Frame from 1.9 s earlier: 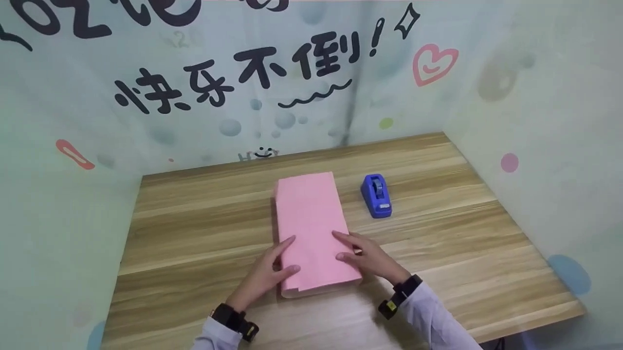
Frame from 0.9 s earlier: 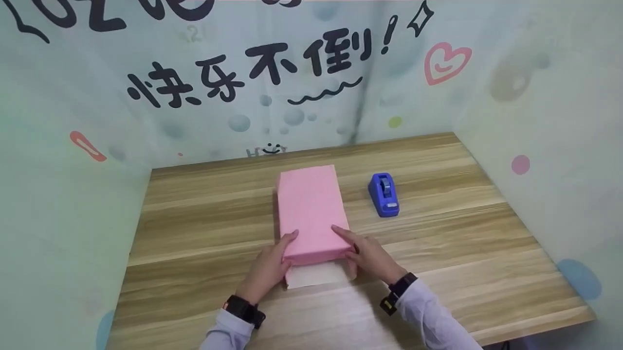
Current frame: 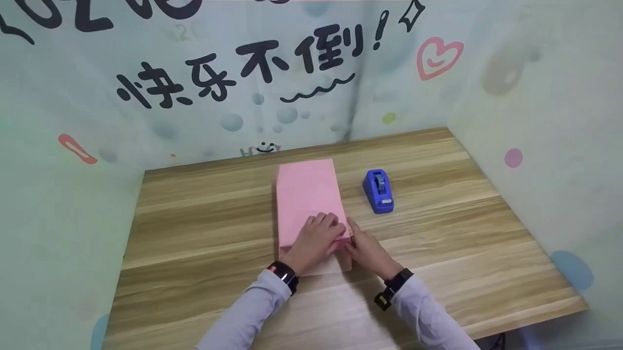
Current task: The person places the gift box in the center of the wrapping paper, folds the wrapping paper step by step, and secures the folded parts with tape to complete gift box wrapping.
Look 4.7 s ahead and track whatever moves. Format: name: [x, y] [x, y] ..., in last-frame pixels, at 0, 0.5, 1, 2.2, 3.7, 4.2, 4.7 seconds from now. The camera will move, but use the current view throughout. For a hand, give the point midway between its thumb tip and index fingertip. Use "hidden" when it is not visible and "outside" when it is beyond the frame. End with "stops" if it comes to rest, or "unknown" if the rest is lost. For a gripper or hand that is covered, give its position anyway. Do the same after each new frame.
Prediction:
left hand: [340, 229] [348, 226] [345, 224] [340, 228] [337, 238] [341, 236] [343, 244]
right hand: [344, 224] [353, 242] [356, 253] [344, 240] [352, 245] [341, 262] [353, 233]

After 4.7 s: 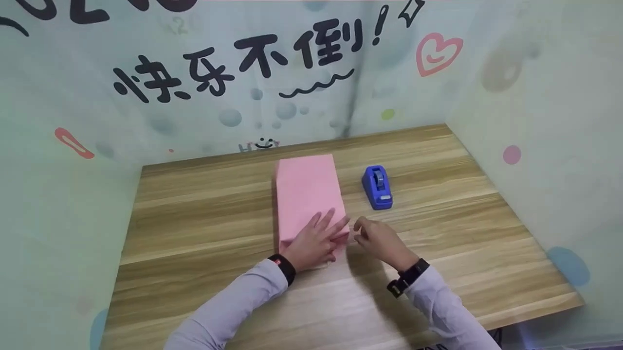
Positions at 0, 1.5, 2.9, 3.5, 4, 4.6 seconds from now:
left hand: [341, 239] [291, 241] [298, 249] [283, 249] [277, 252] [278, 253]
right hand: [351, 229] [327, 217] [297, 229] [311, 227] stops

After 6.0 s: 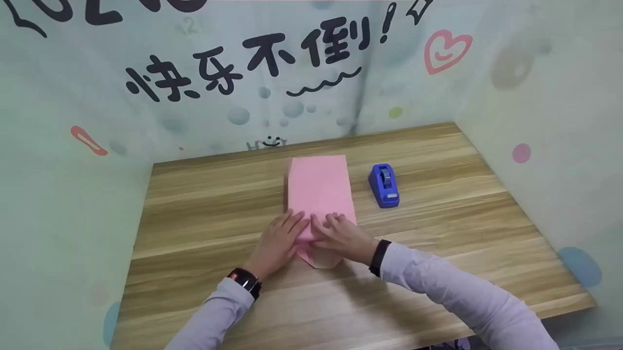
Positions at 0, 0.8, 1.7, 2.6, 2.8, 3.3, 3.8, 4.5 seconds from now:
left hand: [303, 225] [311, 227] [309, 227] [313, 246] [314, 255] [315, 251] [312, 234] [321, 235]
right hand: [321, 233] [342, 261] [354, 236] [344, 247] [344, 250] [342, 251] [341, 236] [349, 238]

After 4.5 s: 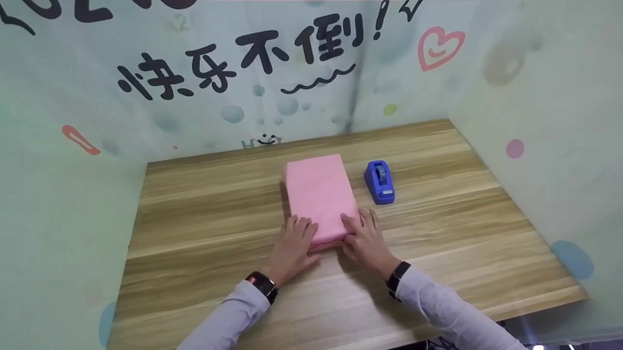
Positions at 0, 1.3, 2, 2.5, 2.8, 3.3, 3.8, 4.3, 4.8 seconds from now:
strip of clear tape: hidden hidden hidden [388, 189] [390, 194] [391, 198] [392, 197] [397, 203] [372, 224]
right hand: [344, 235] [367, 194] [382, 183] [392, 180] [400, 187] [400, 193] [401, 194] [400, 197] [374, 219]

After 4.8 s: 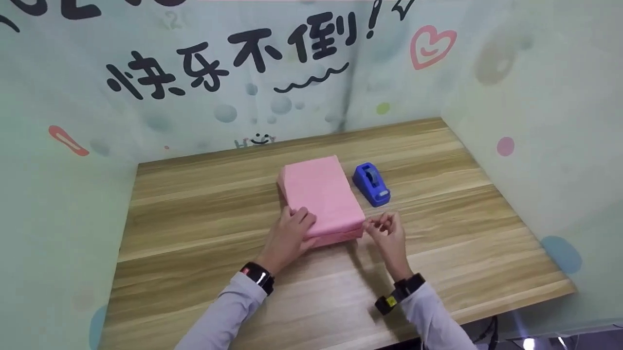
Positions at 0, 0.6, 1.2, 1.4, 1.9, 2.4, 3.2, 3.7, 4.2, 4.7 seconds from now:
gift box in pink wrapping paper: [321, 200] [321, 200] [320, 200] [322, 199] [321, 196] [318, 195] [320, 197] [333, 203] [335, 229] [336, 227]
strip of clear tape: [367, 223] [340, 230] [340, 228] [340, 227] [340, 226] hidden hidden hidden hidden hidden
left hand: [315, 223] [316, 216] [317, 216] [318, 216] [318, 218] [316, 222] [293, 200] [296, 202] [301, 211] [305, 208]
right hand: [369, 217] [341, 227] [340, 224] [340, 222] [341, 214] [333, 213] [351, 201] [362, 204] [362, 219] [362, 213]

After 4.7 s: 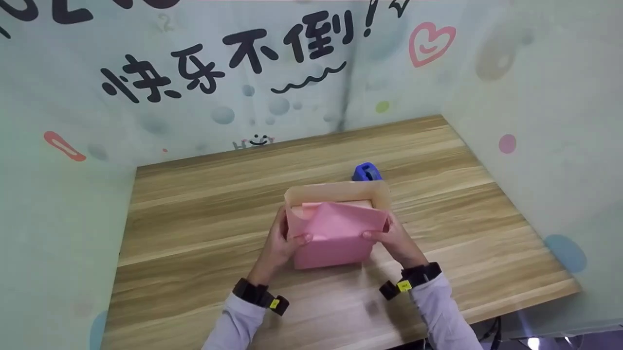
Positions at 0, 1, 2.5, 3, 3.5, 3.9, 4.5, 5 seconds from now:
left hand: [303, 211] [290, 199] [351, 219] [358, 224] [357, 224] [340, 215] [288, 230] [288, 204]
right hand: [362, 215] [360, 199] [359, 201] [361, 192] [386, 145] [352, 200] stops

